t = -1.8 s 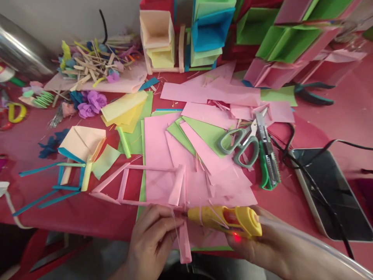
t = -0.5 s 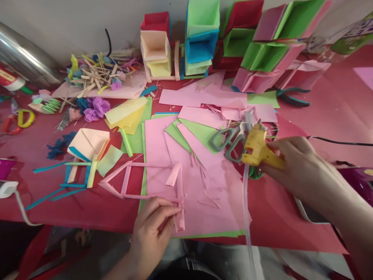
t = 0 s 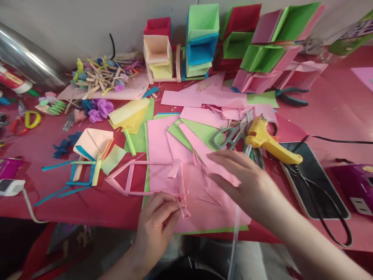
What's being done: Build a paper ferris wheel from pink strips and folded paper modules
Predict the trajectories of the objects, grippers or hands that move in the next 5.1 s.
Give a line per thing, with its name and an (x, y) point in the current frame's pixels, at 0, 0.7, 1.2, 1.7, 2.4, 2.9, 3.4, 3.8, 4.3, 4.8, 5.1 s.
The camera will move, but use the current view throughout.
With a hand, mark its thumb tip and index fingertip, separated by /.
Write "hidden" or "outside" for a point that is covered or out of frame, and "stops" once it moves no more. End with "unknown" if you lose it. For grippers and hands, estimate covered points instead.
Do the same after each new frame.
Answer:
left hand: (179, 208)/(186, 207) (175, 207)/(182, 205) (170, 195)/(175, 192) (167, 196)/(179, 193) (169, 195)/(180, 195) (171, 197)/(180, 193) (177, 198)/(181, 195) (176, 197)/(181, 199) (178, 197)/(181, 201) (178, 197)/(183, 198) (178, 199)/(182, 201)
right hand: (215, 171)/(208, 158) (191, 208)/(184, 207) (197, 212)/(185, 205) (195, 209)/(186, 203) (195, 206)/(188, 204) (194, 205)/(183, 197) (194, 204)/(184, 198) (195, 202)/(184, 198) (191, 199)/(183, 199) (190, 154)/(182, 148) (175, 155)/(178, 157)

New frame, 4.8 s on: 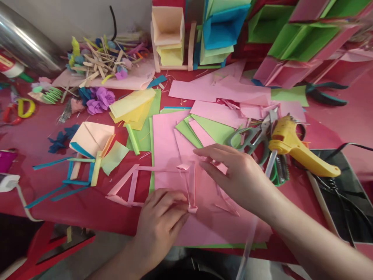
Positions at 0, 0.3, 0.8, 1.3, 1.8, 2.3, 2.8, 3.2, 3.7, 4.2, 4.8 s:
pink paper strip frame: (160, 187) (161, 187) (162, 186) (158, 191) stops
left hand: (188, 208)/(193, 209) (187, 209)/(192, 212) (188, 211)/(193, 212) (189, 213)/(192, 215) (187, 214)/(191, 216) (189, 215)/(193, 214) (189, 214)/(195, 213) (171, 230)/(177, 219) (189, 226)/(180, 184) (197, 223)/(185, 176) (197, 220)/(185, 176)
right hand: (204, 159)/(194, 152) (185, 159)/(187, 161) (183, 165)/(184, 165) (158, 155)/(169, 156) (182, 149)/(179, 155) (190, 176)/(184, 163) (189, 172)/(181, 162) (189, 172)/(182, 161) (192, 169)/(183, 162) (191, 167)/(184, 161) (192, 166)/(184, 165)

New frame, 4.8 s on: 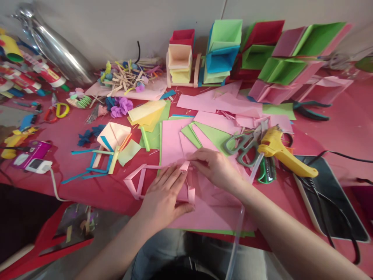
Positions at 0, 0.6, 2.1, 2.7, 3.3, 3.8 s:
pink paper strip frame: (163, 182) (161, 183) (183, 174) (176, 171) stops
left hand: (195, 207)/(187, 170) (191, 213)/(186, 175) (186, 156)/(194, 142) (191, 156)/(197, 146) (185, 158)/(197, 148) (189, 159)/(200, 145)
right hand: (194, 161)/(187, 161) (192, 162)/(188, 162) (222, 191)/(220, 189) (207, 185)/(206, 189) (206, 186)/(208, 189) (202, 187)/(203, 189)

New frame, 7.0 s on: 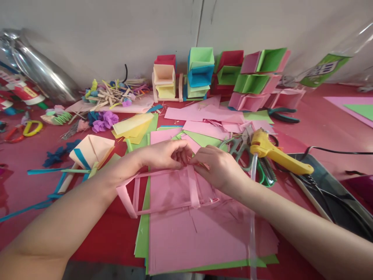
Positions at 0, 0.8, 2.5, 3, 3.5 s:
yellow hot glue gun: (267, 149) (267, 149) hidden hidden (263, 171)
right hand: (196, 164)/(191, 166) (194, 164)/(198, 173) unknown

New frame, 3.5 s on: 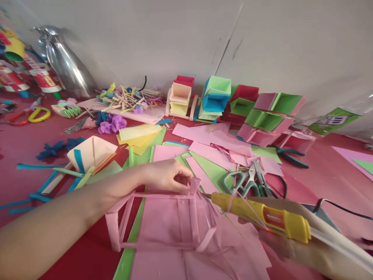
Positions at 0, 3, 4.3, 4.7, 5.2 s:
yellow hot glue gun: (268, 218) (268, 192) stops
left hand: (190, 194)/(193, 190) (194, 197)/(193, 198) (191, 204)/(193, 200) (190, 203)/(193, 202) (189, 203)/(191, 204)
right hand: (257, 229)/(250, 215) (210, 202)/(200, 203) (198, 201)/(197, 206) stops

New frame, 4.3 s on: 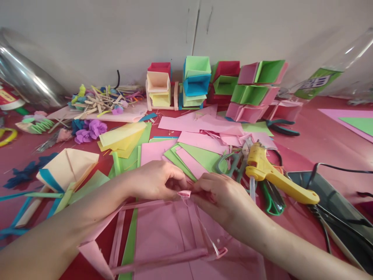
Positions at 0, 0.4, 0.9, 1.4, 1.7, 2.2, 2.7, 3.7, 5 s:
pink paper strip frame: (154, 232) (155, 231) (156, 231) (158, 231) (155, 217) (156, 211) (173, 195) (167, 228) (165, 229)
left hand: (187, 198)/(190, 193) (186, 197)/(190, 195) (185, 198)/(188, 198) (184, 197)/(189, 197) (147, 147)/(158, 144) (126, 208)/(125, 168) (141, 156)/(161, 137) (193, 200)/(195, 194) (197, 198)/(190, 198)
right hand: (194, 194)/(194, 199) (195, 193)/(192, 199) (193, 193)/(193, 199) (193, 193)/(194, 197) (195, 192)/(195, 196) (202, 193)/(200, 195) (217, 183)/(218, 187) (196, 190)/(197, 191) (198, 191)/(200, 197)

